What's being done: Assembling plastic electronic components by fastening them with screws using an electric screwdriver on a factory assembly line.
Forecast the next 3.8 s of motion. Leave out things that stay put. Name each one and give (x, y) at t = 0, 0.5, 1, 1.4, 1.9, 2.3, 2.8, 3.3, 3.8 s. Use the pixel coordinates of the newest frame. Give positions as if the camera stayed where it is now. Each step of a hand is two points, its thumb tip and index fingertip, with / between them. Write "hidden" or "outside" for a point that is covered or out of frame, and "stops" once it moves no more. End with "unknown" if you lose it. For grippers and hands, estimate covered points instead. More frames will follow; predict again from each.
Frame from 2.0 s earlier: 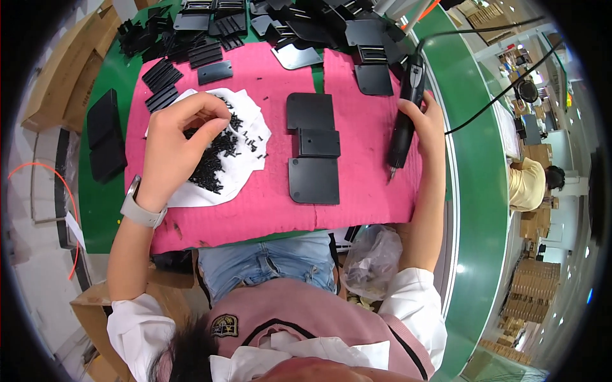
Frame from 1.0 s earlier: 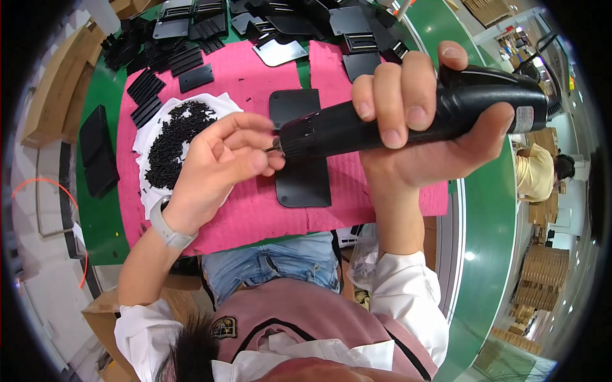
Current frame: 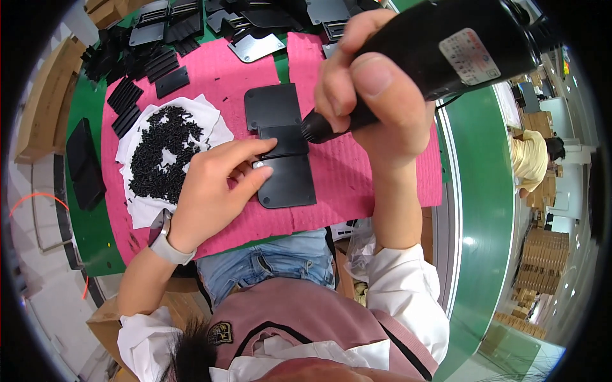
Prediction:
black electric screwdriver: (421, 62) (411, 57) (422, 91) (408, 86) (406, 110) (388, 110) (394, 91) (331, 40) (326, 51)
tiny black screw: hidden hidden hidden hidden (256, 163) (257, 170) (244, 155) hidden hidden
left hand: (266, 171)/(271, 144) (256, 162)/(272, 144) (216, 147)/(217, 124) (175, 129)/(167, 128) (239, 160)/(239, 151) (252, 173)/(252, 167) (263, 179)/(259, 143) (260, 178)/(266, 160) (258, 180)/(264, 162)
right hand: (354, 61)/(340, 38) (337, 60)/(338, 66) (476, 88)/(409, 32) (455, 85)/(390, 33) (508, 111)/(446, 33) (492, 104)/(414, 29) (445, 94)/(351, 25) (230, 90)/(242, 59) (224, 108)/(237, 77)

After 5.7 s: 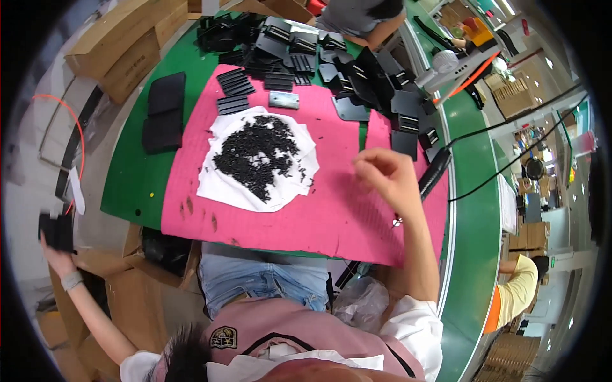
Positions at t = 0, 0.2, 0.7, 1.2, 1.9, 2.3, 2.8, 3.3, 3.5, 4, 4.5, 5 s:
black electric screwdriver: (429, 180) (429, 180) (429, 180) (429, 180) (429, 180) (429, 180) (429, 180) (424, 187) (420, 179) (446, 165) (445, 175) (443, 192)
black hinged plastic stand: hidden hidden (376, 77) (264, 108) (271, 127) (283, 145) (337, 188) stops
small black cover plate: (283, 99) (283, 99) (283, 99) (283, 99) (299, 116) (286, 144) (342, 186) (344, 185) (344, 185) (344, 185) hidden hidden
left hand: (48, 236)/(47, 223) (57, 305)/(60, 302) (54, 198)/(58, 189) (247, 92)/(259, 88) (256, 107)/(265, 102) (279, 127)/(286, 123) (261, 147)/(257, 137) (260, 125)/(255, 122) (263, 125)/(257, 123) (275, 126)/(273, 128) (316, 178)/(319, 178) (315, 184)/(316, 182)
right hand: (363, 164)/(357, 164) (365, 122)/(368, 116) (377, 88)/(381, 81) (284, 156)/(283, 119) (311, 132)/(311, 113) (301, 161)/(300, 140) (351, 201)/(355, 186) (423, 173)/(443, 180) (417, 166)/(429, 170) (458, 161)/(445, 131) unknown

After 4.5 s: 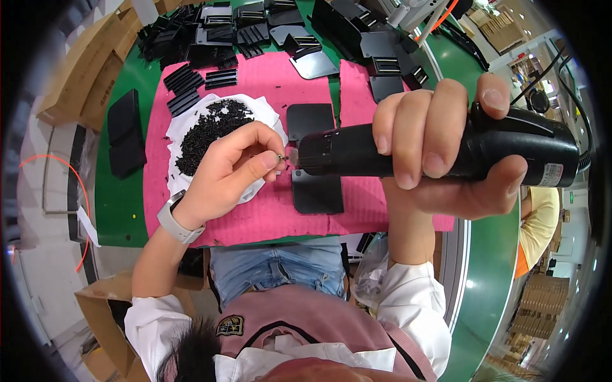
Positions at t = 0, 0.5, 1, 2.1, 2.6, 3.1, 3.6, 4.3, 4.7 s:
black electric screwdriver: (434, 119) (429, 150) (412, 127) (430, 89) (426, 101) (434, 131) (426, 103) (377, 77) (409, 108)
left hand: (274, 158)/(279, 156) (278, 164)/(280, 161) (277, 164)/(277, 160) (302, 166)/(298, 164) (303, 165)/(298, 160) (304, 161)/(304, 163) (300, 159)/(291, 141) (300, 156)/(282, 148) (301, 154)/(285, 139)

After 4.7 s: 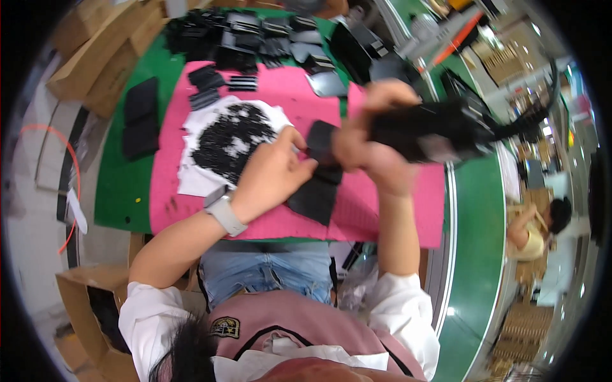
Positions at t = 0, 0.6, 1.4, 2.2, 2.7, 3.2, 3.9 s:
black electric screwdriver: (416, 132) (428, 162) stops
black hinged plastic stand: (320, 172) (335, 196) (203, 220) hidden hidden hidden hidden
black hinged plastic stand: hidden hidden hidden (362, 54) (346, 58) (187, 87) (197, 104)
small black cover plate: (242, 83) (242, 83) (242, 83) (242, 83) (242, 83) (242, 83) (246, 66)
left hand: (311, 164)/(297, 149) (333, 181)/(328, 158) (194, 230)/(172, 207) (65, 255)/(67, 247) (216, 98)/(235, 93) (167, 87)/(176, 72) (181, 90)/(192, 77)
right hand: (367, 142)/(376, 93) (375, 182)/(391, 124) (331, 223)/(290, 200) (364, 62)/(370, 61) (342, 88)/(349, 88) (272, 111)/(273, 94) (260, 66)/(248, 59)

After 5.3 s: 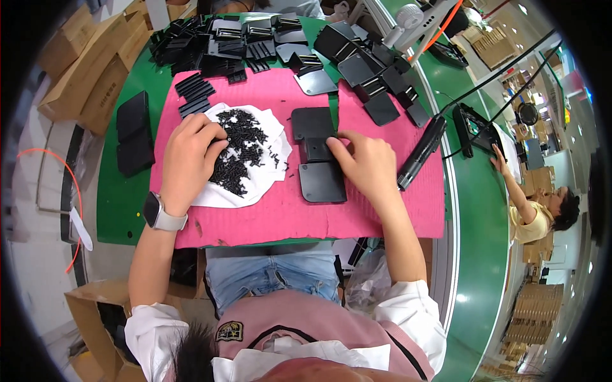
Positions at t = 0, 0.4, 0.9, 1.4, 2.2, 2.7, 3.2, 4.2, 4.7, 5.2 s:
black electric screwdriver: (421, 153) (418, 155) (433, 111) (447, 128) (429, 111) (418, 99) (423, 103) (415, 110) (391, 85) (383, 84)
tiny black screw: hidden hidden hidden (320, 167) (359, 144) hidden hidden hidden hidden hidden
left hand: (221, 143)/(216, 138) (222, 131)/(217, 129) (297, 158)/(297, 158) (316, 172)/(312, 166) (308, 164)/(306, 157) (308, 166)/(305, 161) (307, 158)/(302, 157) (310, 163)/(298, 136) (304, 175)/(295, 144) (305, 172)/(294, 149)
right hand: (334, 142)/(343, 137) (416, 144)/(439, 150) (448, 108)/(423, 70) (502, 130)/(450, 68) (429, 96)/(404, 70) (387, 90)/(382, 97) (402, 98)/(386, 81) (427, 97)/(394, 72) (333, 94)/(335, 78) (322, 101)/(331, 87)

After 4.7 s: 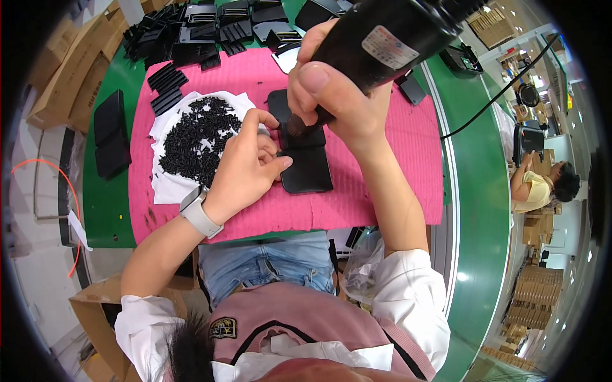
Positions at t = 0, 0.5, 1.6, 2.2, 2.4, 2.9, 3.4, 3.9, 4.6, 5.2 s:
black electric screwdriver: (368, 53) (357, 52) (419, 127) stops
black hinged plastic stand: (300, 141) (303, 140) (211, 173) (79, 314) (102, 342) hidden hidden hidden hidden hidden
black hinged plastic stand: (283, 43) (283, 43) (283, 43) (283, 43) (283, 43) (301, 27) (190, 101) (167, 89) (202, 102) (219, 122)
small black cover plate: hidden hidden hidden hidden hidden hidden hidden (224, 56) (246, 61) (244, 91)
left hand: (286, 162)/(274, 129) (286, 159)/(274, 134) (201, 187)/(197, 143) (74, 319)/(72, 304) (95, 352)/(100, 344) (63, 219)/(64, 208) (173, 87)/(178, 70) (137, 78)/(149, 76) (172, 84)/(185, 75) (195, 95)/(208, 85)
right hand: (297, 69)/(301, 51) (284, 80)/(296, 62) (247, 222)/(262, 183) (271, 175)/(266, 158) (270, 77)/(273, 58) (285, 37)/(315, 20) (203, 107)/(200, 64) (224, 64)/(228, 48) (257, 86)/(248, 34) (244, 111)/(237, 83)

